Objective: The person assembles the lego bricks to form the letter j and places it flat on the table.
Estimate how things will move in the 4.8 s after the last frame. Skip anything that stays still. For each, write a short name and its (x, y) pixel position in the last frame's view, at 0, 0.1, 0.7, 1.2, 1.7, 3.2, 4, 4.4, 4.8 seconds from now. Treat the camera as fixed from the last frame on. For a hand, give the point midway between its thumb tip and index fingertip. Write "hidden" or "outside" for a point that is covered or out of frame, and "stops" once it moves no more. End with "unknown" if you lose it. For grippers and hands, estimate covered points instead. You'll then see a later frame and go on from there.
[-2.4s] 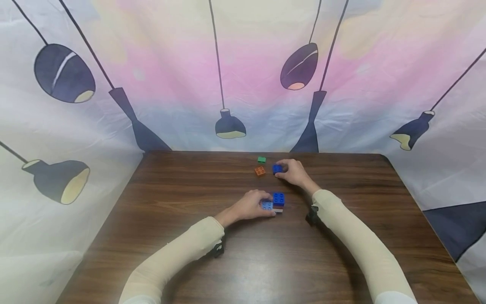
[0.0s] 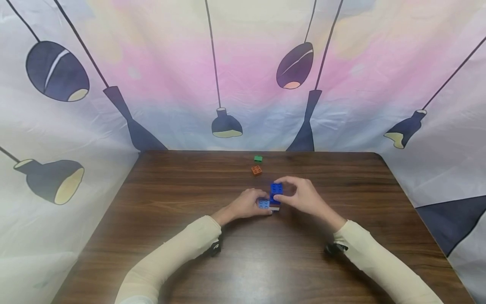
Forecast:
right hand: (268, 191) (268, 191) (267, 194) (267, 195) (267, 196) (267, 194) (270, 175) (264, 172) (257, 169)

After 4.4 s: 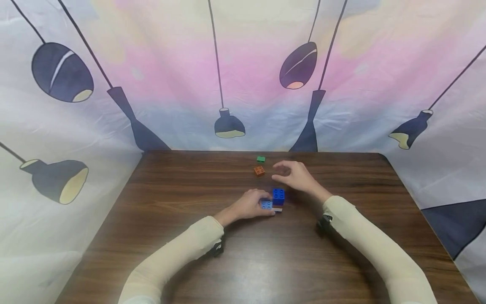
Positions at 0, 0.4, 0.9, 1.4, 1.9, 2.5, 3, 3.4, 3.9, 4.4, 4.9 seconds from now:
orange lego brick: (259, 171) (259, 171) (259, 171) (259, 171) (261, 170) (270, 167) (274, 165) (276, 168) (279, 176) (279, 183) (279, 189)
right hand: (267, 172) (260, 169) (255, 170) (253, 171) (255, 171) (263, 167) (267, 166) (269, 169) (272, 177) (272, 185) (273, 190)

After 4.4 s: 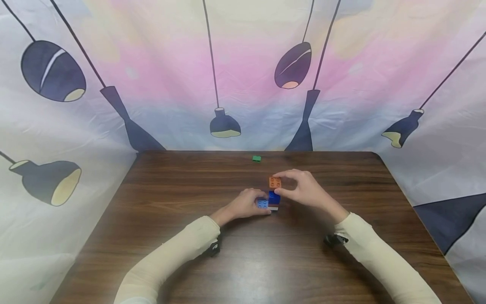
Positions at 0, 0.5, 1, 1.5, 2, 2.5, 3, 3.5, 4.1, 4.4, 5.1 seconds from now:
dark blue lego brick: (274, 196) (274, 196) (274, 196) (274, 196) (274, 196) (274, 196) (274, 196) (274, 196) (274, 200) (274, 198) (274, 184)
left hand: (264, 206) (264, 206) (264, 206) (264, 207) (264, 206) (264, 206) (264, 206) (259, 205) (250, 205) (249, 204) (248, 199)
right hand: (268, 184) (268, 190) (269, 191) (268, 191) (268, 192) (268, 193) (270, 194) (271, 195) (271, 194) (271, 193) (270, 177)

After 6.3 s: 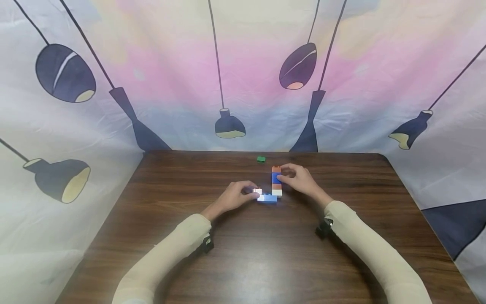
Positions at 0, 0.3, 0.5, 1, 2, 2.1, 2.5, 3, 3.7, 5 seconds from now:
green lego brick: (261, 159) (261, 159) (261, 159) (261, 159) (261, 159) (261, 159) (261, 159) (261, 159) (265, 161) (274, 167)
right hand: (272, 173) (272, 174) (272, 174) (272, 174) (262, 157) (261, 157) (259, 158) (259, 159) (262, 161) (270, 166)

